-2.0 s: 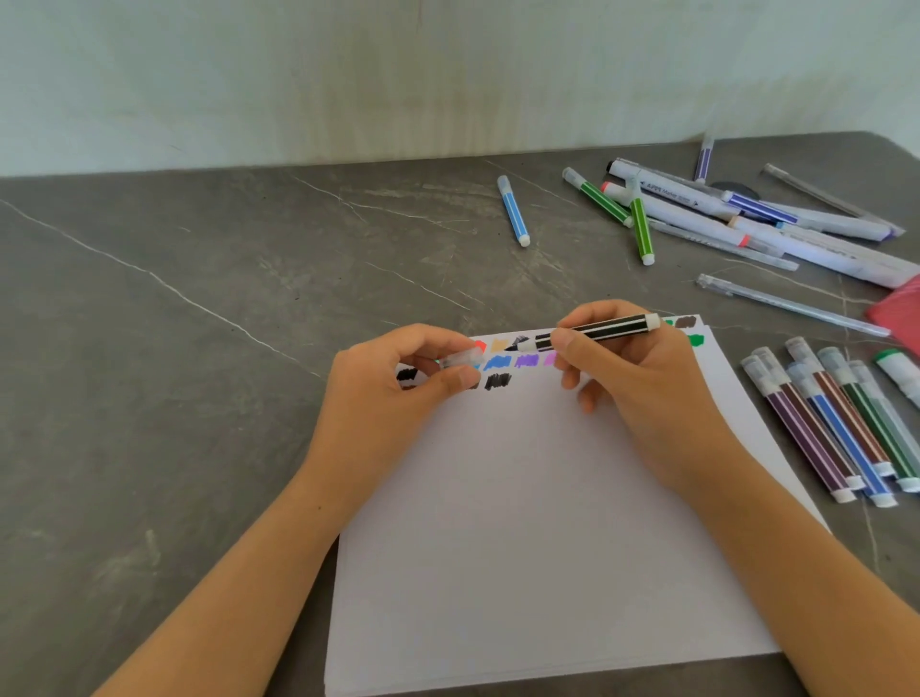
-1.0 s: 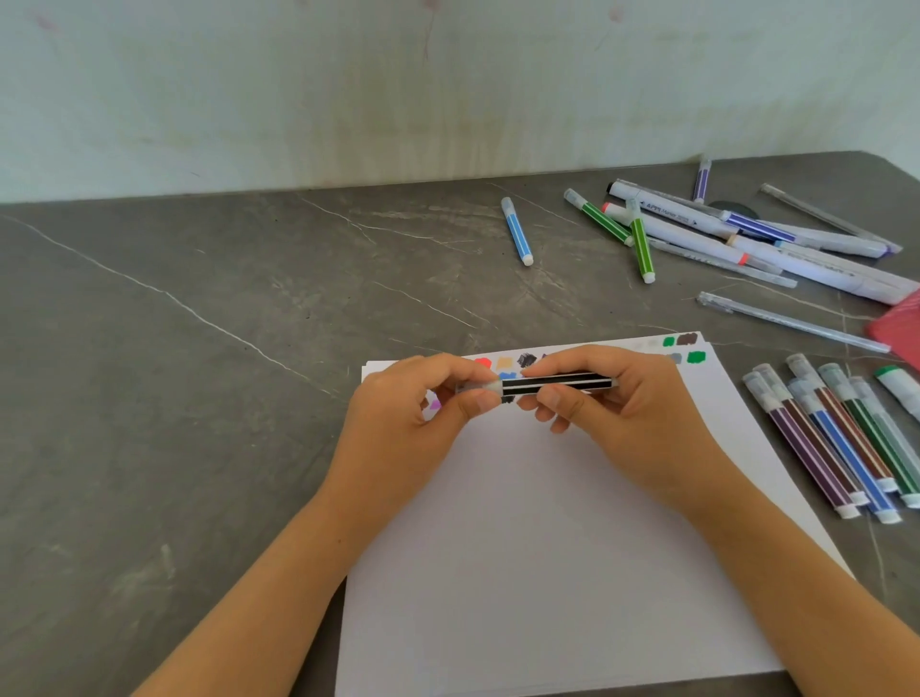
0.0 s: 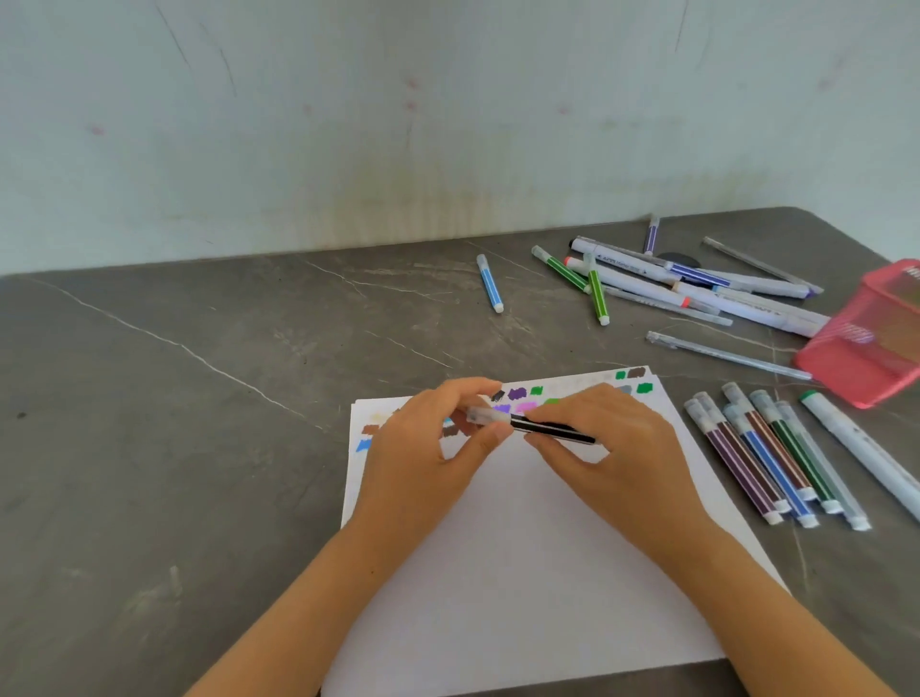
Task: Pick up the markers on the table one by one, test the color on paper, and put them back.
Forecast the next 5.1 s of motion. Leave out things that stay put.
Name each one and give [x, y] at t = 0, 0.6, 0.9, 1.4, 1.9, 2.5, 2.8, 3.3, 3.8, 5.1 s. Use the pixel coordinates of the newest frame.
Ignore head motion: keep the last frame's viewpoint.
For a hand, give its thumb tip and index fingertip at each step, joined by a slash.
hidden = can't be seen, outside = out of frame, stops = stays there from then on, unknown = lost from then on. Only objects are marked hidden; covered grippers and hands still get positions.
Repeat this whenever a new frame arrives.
black striped marker: [538, 427] [763, 453] [742, 453] hidden hidden [745, 445] stops
light green striped marker: [597, 292] [597, 292] [597, 292] [597, 292] [597, 292] [596, 278] [598, 286] [587, 297] [564, 376] [564, 396]
left hand: [514, 421]/[503, 386] [644, 428]/[630, 366] [640, 428]/[624, 366] [638, 427]/[623, 365] [626, 419]/[611, 374] [547, 370]/[530, 327] [545, 362]/[528, 318] [536, 363]/[518, 321] [523, 387]/[514, 370] [478, 408]/[475, 391]
right hand: [533, 431]/[526, 412] [763, 459]/[745, 435] [751, 456]/[739, 435] [735, 452]/[728, 412] [703, 399]/[700, 382] [583, 315]/[595, 285] [565, 314]/[589, 294] [573, 301]/[575, 302] [571, 371]/[574, 366] [529, 406]/[528, 400]

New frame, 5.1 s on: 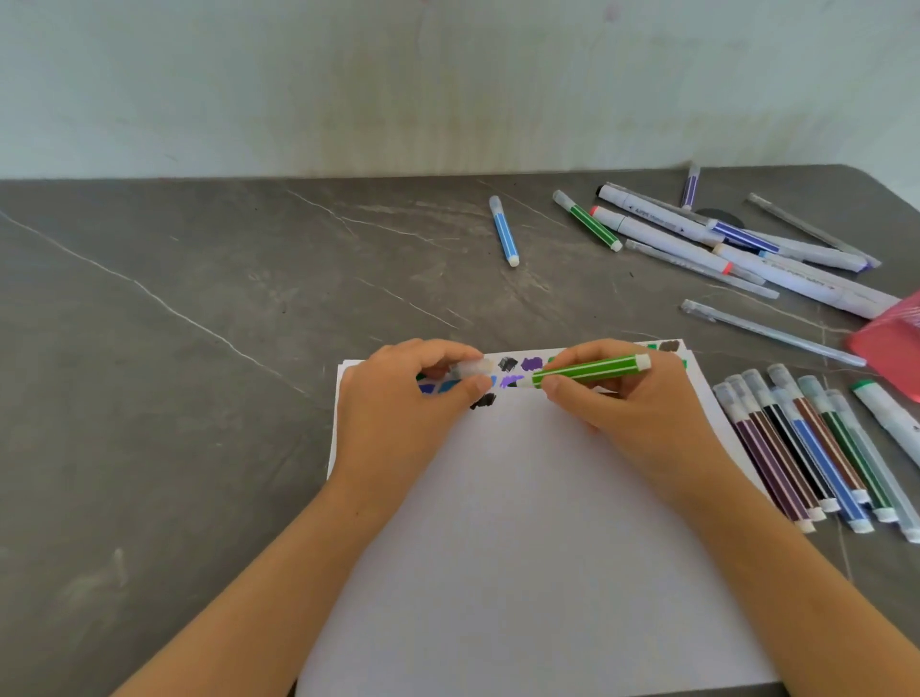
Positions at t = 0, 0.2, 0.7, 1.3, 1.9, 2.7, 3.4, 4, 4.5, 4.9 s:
light green striped marker: [586, 371] [578, 380] [577, 386] [585, 380] [592, 378] [596, 380] [586, 365] [560, 389] [618, 394] [855, 426]
left hand: [487, 379]/[484, 359] [488, 384]/[488, 356] [489, 383]/[489, 355] [488, 384]/[489, 358] [489, 385]/[488, 356] [489, 385]/[489, 357] [509, 382]/[508, 351] [516, 385]/[515, 370] [560, 380]/[561, 375] [706, 405]/[677, 344]
right hand: [547, 381]/[548, 374] [537, 392]/[540, 385] [536, 397]/[538, 392] [542, 391]/[544, 385] [547, 386]/[549, 386] [554, 389]/[552, 387] [568, 361]/[551, 356] [534, 398]/[530, 377] [581, 392]/[579, 374] [853, 409]/[837, 395]

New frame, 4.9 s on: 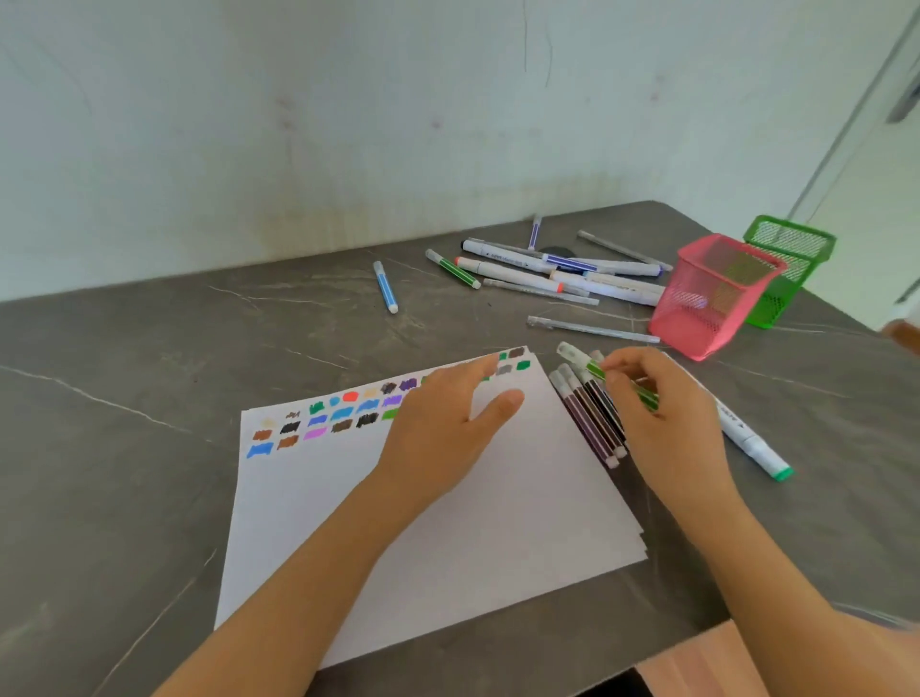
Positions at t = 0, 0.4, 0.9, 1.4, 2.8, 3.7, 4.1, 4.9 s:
light green striped marker: [609, 378] [626, 395] [629, 406] stops
translucent gray gel pen: [592, 331] [592, 331] [592, 331] [580, 328] [432, 341] [469, 350] [473, 344] [489, 347]
left hand: [516, 385]/[502, 347] [557, 387]/[545, 342] [556, 389]/[543, 342] [549, 320]/[547, 286] [375, 375]/[377, 365] [401, 390]/[412, 398] [406, 387]/[409, 380] [381, 405]/[382, 384]
right hand: [613, 368]/[599, 360] [625, 413]/[618, 393] [606, 402]/[613, 372] [610, 346]/[612, 324] [434, 352]/[430, 330] [434, 357]/[422, 364] [440, 349]/[426, 358] [453, 357]/[436, 365]

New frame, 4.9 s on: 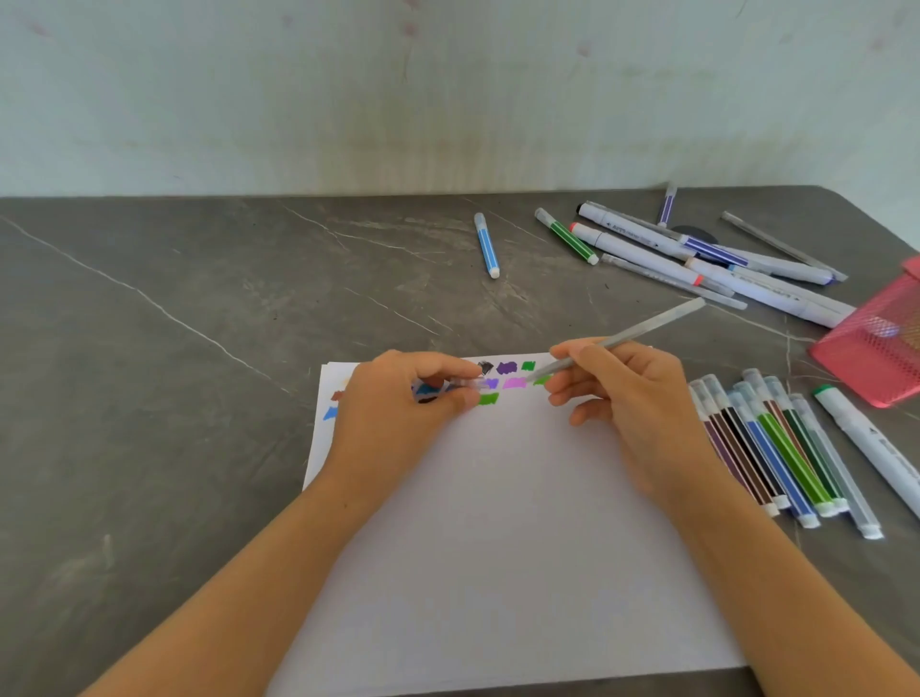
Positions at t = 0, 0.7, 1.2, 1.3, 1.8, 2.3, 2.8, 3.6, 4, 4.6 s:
right hand: [571, 349]/[550, 355] [536, 373]/[533, 378] [534, 375]/[532, 382] [536, 375]/[533, 382] [537, 375]/[536, 381] [546, 370]/[544, 377] [548, 374]/[549, 380] [541, 377]/[542, 381] [537, 375]/[537, 381] [573, 338]/[548, 344]

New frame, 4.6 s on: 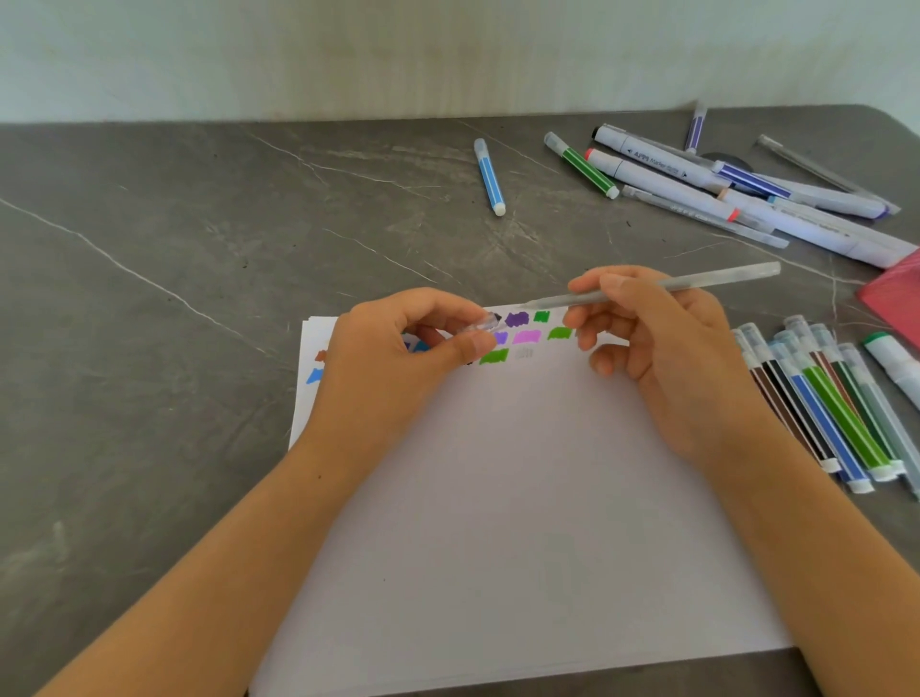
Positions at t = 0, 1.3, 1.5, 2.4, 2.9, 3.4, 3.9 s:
translucent gray gel pen: [647, 287] [615, 312] [620, 307] [621, 353] [831, 371] outside outside
left hand: [492, 332]/[490, 315] [490, 338]/[504, 342] [491, 331]/[500, 334] [515, 315]/[516, 261] [688, 342]/[660, 237] [729, 391]/[705, 303] [759, 412]/[710, 305]
right hand: [598, 282]/[570, 289] [550, 317]/[512, 320] [554, 312]/[516, 318] [591, 359]/[574, 322] [754, 384]/[748, 342] outside outside

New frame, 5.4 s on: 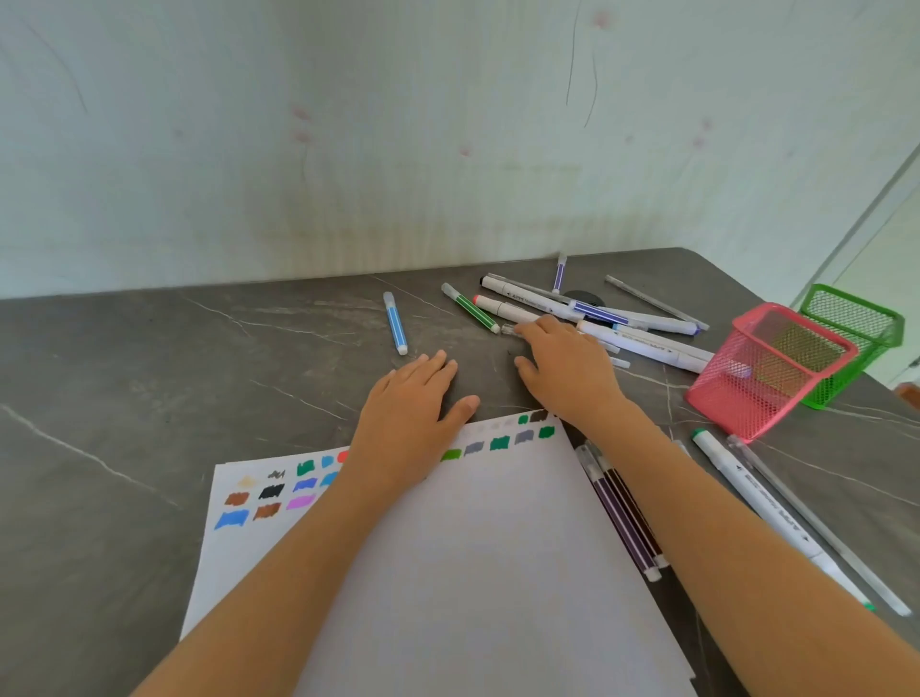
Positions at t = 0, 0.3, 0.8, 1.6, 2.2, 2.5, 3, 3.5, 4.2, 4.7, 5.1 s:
translucent gray gel pen: [565, 346] [563, 368] [503, 402] [490, 416] [495, 415] [496, 414] [496, 418] [488, 424] [497, 421] [538, 407] [516, 406]
left hand: [474, 390]/[456, 344] [477, 388]/[456, 343] [459, 406]/[457, 389] [421, 445]/[433, 435] [423, 457]/[433, 481] [425, 453]/[428, 465] [424, 454]/[427, 473] [420, 452]/[425, 487] [427, 459]/[432, 508] [390, 473]/[388, 526] [391, 468]/[390, 450]
right hand: [514, 352]/[515, 321] [533, 363]/[519, 334] [499, 389]/[469, 373] [461, 425]/[449, 423] [461, 420]/[447, 438] [466, 416]/[447, 435] [464, 416]/[447, 437] [459, 421]/[441, 443] [457, 430]/[443, 460] [492, 409]/[475, 436] [464, 419]/[446, 433]

